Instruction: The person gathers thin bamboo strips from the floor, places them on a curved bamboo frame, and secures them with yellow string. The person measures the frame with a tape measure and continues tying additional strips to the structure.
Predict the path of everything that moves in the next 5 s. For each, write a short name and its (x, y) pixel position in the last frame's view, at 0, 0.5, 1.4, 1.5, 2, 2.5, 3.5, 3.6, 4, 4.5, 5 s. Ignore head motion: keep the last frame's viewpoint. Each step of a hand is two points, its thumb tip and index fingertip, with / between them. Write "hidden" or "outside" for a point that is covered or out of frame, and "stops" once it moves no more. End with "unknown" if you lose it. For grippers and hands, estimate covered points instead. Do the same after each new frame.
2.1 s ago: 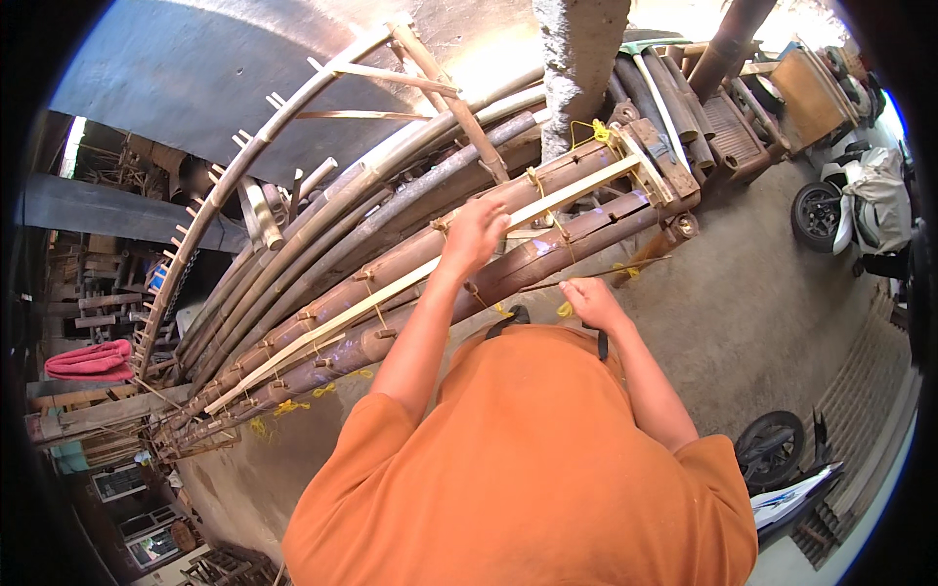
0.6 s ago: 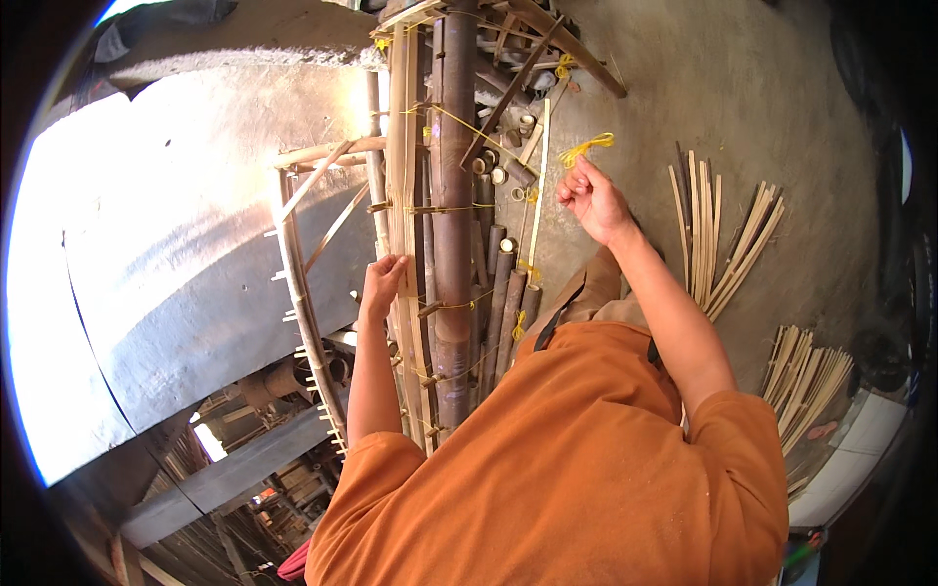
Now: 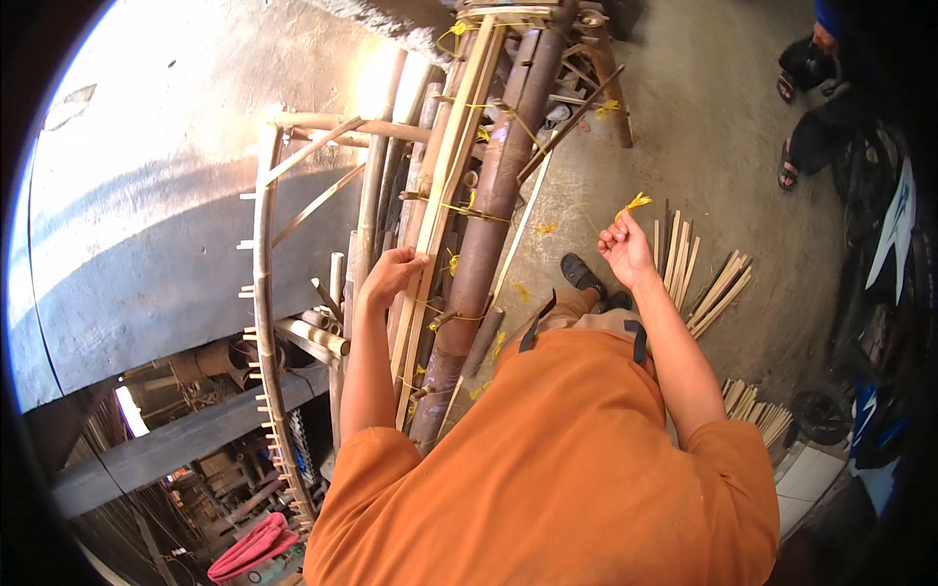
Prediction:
thin bamboo strip: (432, 234) (463, 231) (540, 256) (539, 256) (485, 317) (456, 296) (427, 322) (417, 354) (475, 403) (571, 410) (609, 453)
yellow string: (636, 204) (590, 180) hidden hidden hidden hidden hidden hidden hidden hidden hidden
left hand: (427, 258)/(426, 266) (433, 260)/(422, 245) (449, 277)/(444, 272) (449, 278)/(443, 272) (450, 264)/(443, 262) (409, 339)/(393, 337) (377, 368)/(372, 377) (366, 392)/(361, 403) (537, 372)/(543, 366) (605, 365)/(598, 339) (659, 341)/(652, 330)
right hand: (625, 209)/(626, 232) (585, 202)/(586, 212) (484, 171)/(483, 167) (484, 171)/(483, 168) (480, 179)/(465, 180) (451, 178)/(455, 173) (479, 93)/(468, 69) (493, 117)/(495, 98) (530, 278)/(534, 276) (585, 392)/(589, 385) (643, 381)/(643, 377)

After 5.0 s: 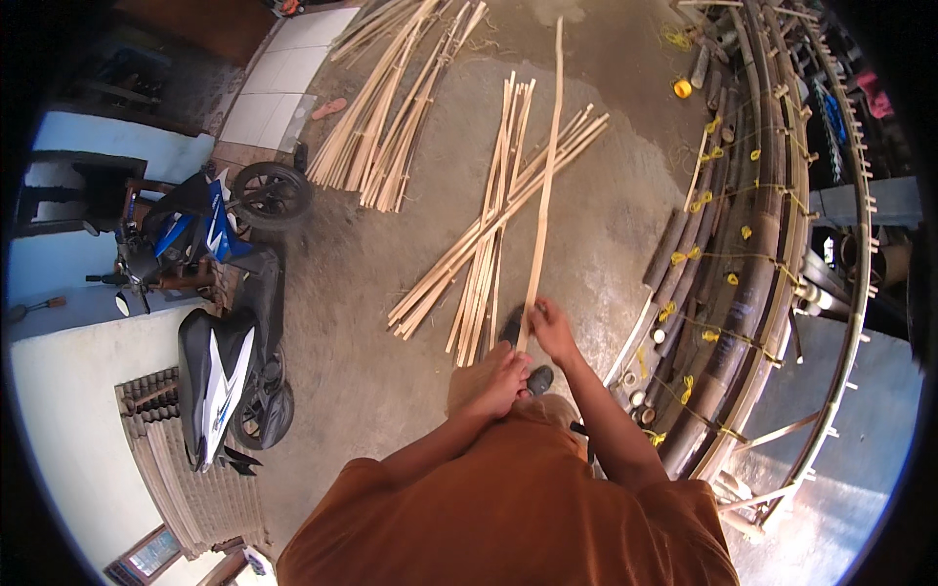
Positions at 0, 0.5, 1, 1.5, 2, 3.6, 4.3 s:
thin bamboo strip: (548, 183) (497, 218) hidden hidden hidden hidden hidden
yellow string: hidden hidden hidden hidden hidden (728, 559) (664, 487)
left hand: (522, 356)/(529, 363) (479, 370)/(485, 376) (474, 365)/(476, 369) (466, 374)/(469, 373) (462, 368)/(448, 357) (733, 527)/(731, 524) (605, 515)/(602, 506)
right hand: (534, 307)/(531, 304) (580, 387)/(580, 387) (583, 402)/(584, 400) (586, 403)/(587, 403) (581, 401)/(582, 401) (687, 552)/(683, 541) (728, 502)/(720, 497)

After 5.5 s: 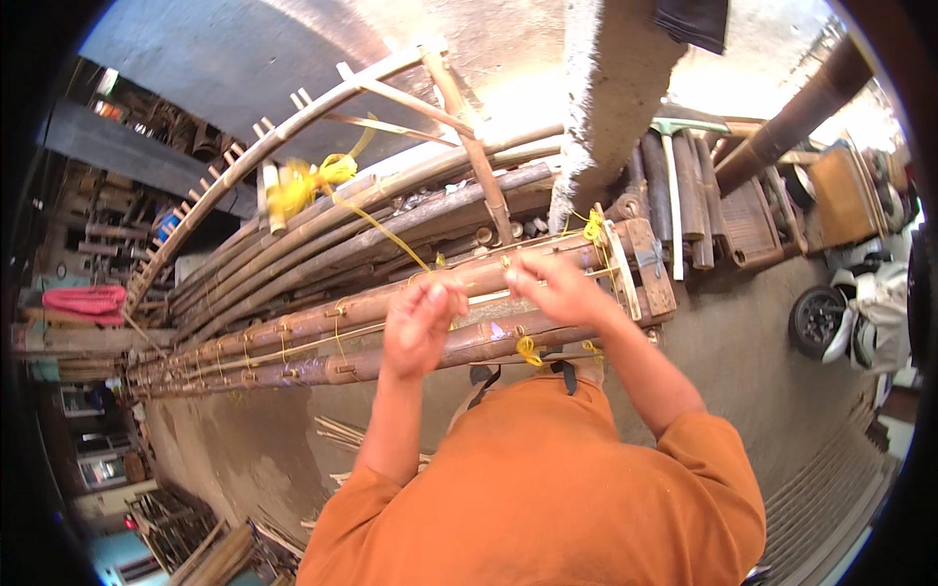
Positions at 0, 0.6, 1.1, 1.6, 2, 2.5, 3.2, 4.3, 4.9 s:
yellow string: (374, 224) (518, 333) (553, 359) hidden hidden hidden hidden hidden hidden
yellow string: (594, 229) (594, 229) (594, 229) (608, 220) (630, 191) (681, 368) (657, 367) hidden hidden
yellow string: hidden hidden hidden hidden hidden hidden hidden (349, 334) (360, 381)
left hand: (440, 295)/(459, 293) (567, 421)/(576, 428) (544, 393)/(540, 386) (589, 212)/(574, 228) (575, 195)/(586, 217) (659, 347)/(654, 371) (643, 361)/(633, 371) (324, 293)/(335, 301) (364, 301)/(358, 304)
right hand: (510, 271)/(520, 284) (479, 225)/(488, 223) (639, 254)/(636, 256) (595, 354)/(594, 361) (668, 310)/(665, 316) (550, 160)/(558, 168) (553, 199)/(571, 199) (363, 375)/(366, 369) (313, 362)/(319, 371)

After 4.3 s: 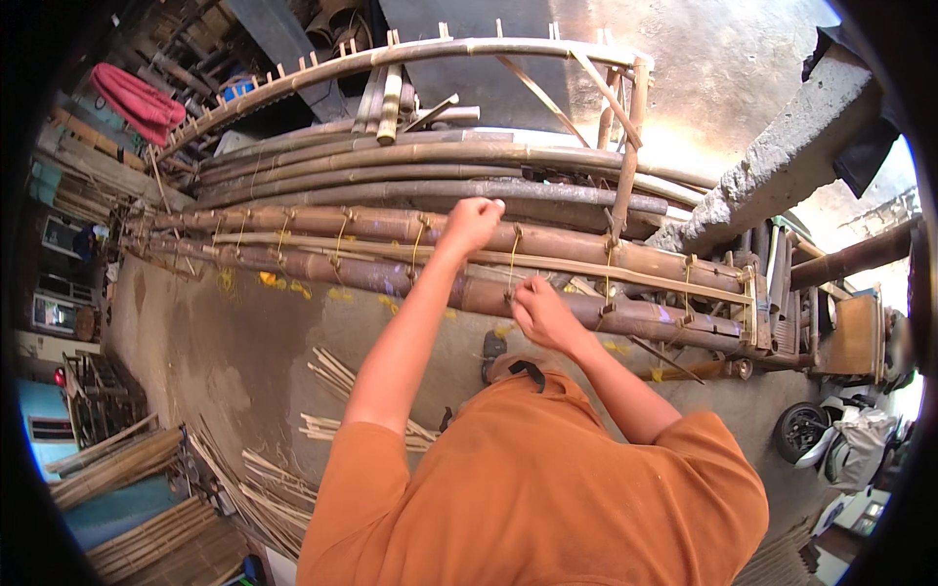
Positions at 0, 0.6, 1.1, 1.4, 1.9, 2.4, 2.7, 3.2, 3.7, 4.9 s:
yellow string: (513, 261) (516, 314) (502, 129) (507, 254) (515, 275) (497, 326) hidden hidden hidden hidden
yellow string: hidden hidden hidden hidden hidden (420, 244) (424, 249) (417, 132) (389, 250) (436, 251)
left hand: (503, 207)/(500, 222) (520, 239)/(507, 239) (493, 185)/(499, 199) (521, 355)/(511, 366) (531, 385)/(513, 391) (470, 341)/(468, 349) (444, 213)/(429, 227) (363, 165)/(371, 169) (359, 304)/(368, 315) (430, 340)/(429, 345)
right hand: (516, 310)/(520, 304) (537, 264)/(527, 278) (560, 232)/(550, 253) (518, 154)/(524, 171) (554, 148)/(557, 159) (485, 279)/(492, 278) (418, 301)/(429, 293) (412, 278)/(414, 280) (437, 153)/(446, 165) (432, 170)/(449, 158)

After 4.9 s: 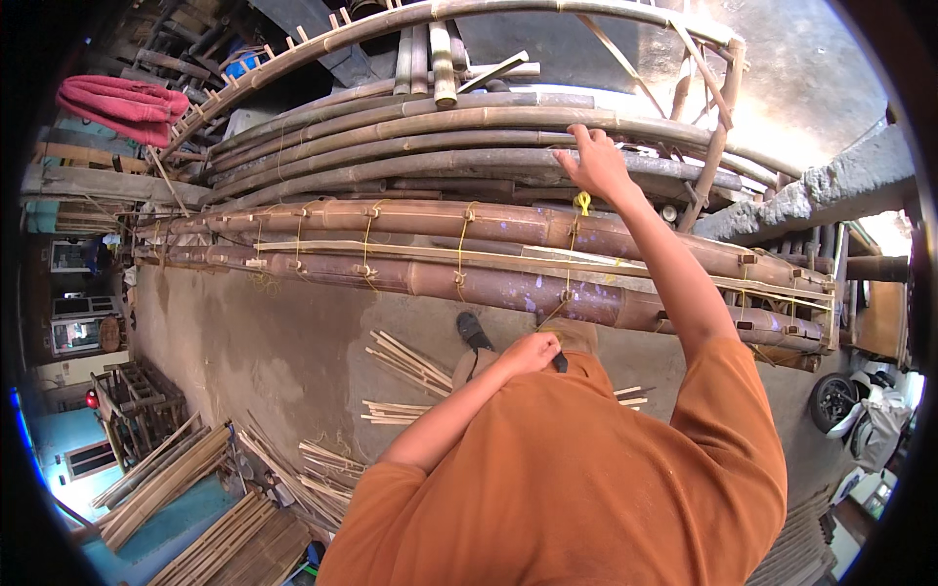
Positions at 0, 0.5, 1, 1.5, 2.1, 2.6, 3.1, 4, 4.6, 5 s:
yellow string: (462, 249) (466, 245) (470, 242) (392, 225) (497, 379) (448, 384) (469, 247) hidden hidden hidden
yellow string: (366, 246) (366, 246) (366, 246) (366, 246) (366, 246) (366, 246) (370, 243) (343, 256) (333, 310) (378, 247)
left hand: (556, 348)/(550, 350) (469, 259)/(482, 264) (494, 185)/(491, 192) (382, 286)/(388, 291) (420, 412)/(420, 412) (409, 379)/(417, 375) (405, 196)/(403, 204) (292, 355)/(303, 368) (330, 243)/(340, 243) (335, 191)/(332, 200)
right hand: (556, 156)/(571, 140) (487, 349)/(501, 342) (465, 292)/(476, 297) (466, 190)/(465, 205) (476, 169)/(488, 159) (443, 330)/(462, 337) (385, 285)/(395, 285) (409, 163)/(422, 164) (378, 316)/(390, 317) (316, 279)/(323, 279)

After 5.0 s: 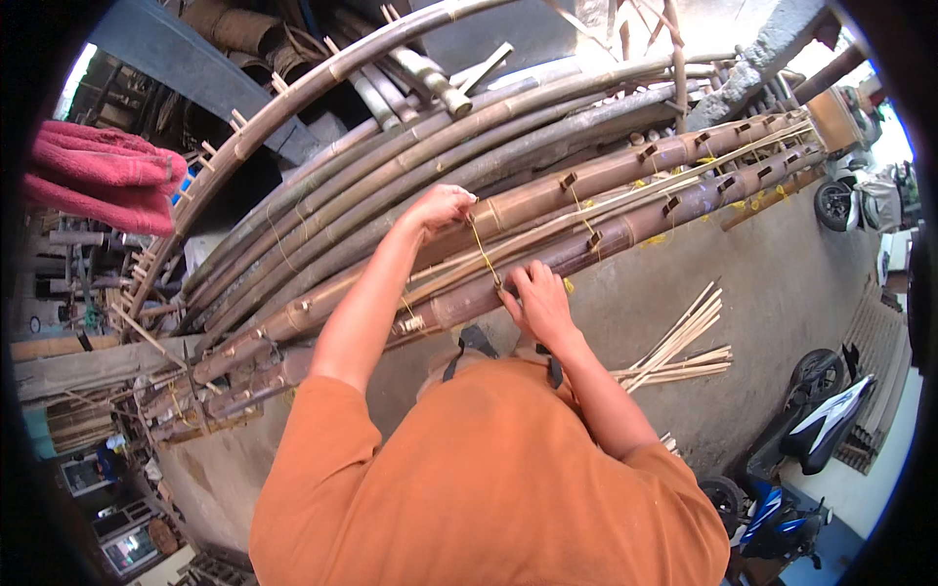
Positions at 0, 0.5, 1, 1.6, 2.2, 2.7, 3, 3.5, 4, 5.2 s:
yellow string: (485, 252) (504, 269) (482, 256) (473, 263) (455, 223) (455, 223) (455, 223) (455, 223) (455, 223) hidden
yellow string: (395, 288) (395, 288) (395, 288) (395, 270) (395, 252) (342, 341) (372, 343) (413, 323) (437, 304) hidden
left hand: (473, 195)/(470, 208) (465, 307)/(470, 292) (577, 379)/(583, 368) (449, 265)/(450, 252) (385, 225)/(384, 232) (366, 391)/(375, 387) (433, 441)/(443, 434) (468, 415)/(484, 414) (487, 361)/(485, 361) (565, 394)/(581, 378)
right hand: (509, 298)/(519, 293) (469, 190)/(477, 207) (448, 169)/(460, 166) (506, 341)/(513, 336) (437, 333)/(442, 325) (391, 319)/(405, 323) (350, 226)/(371, 240) (376, 209)/(388, 205) (393, 221)/(401, 207) (620, 383)/(611, 372)

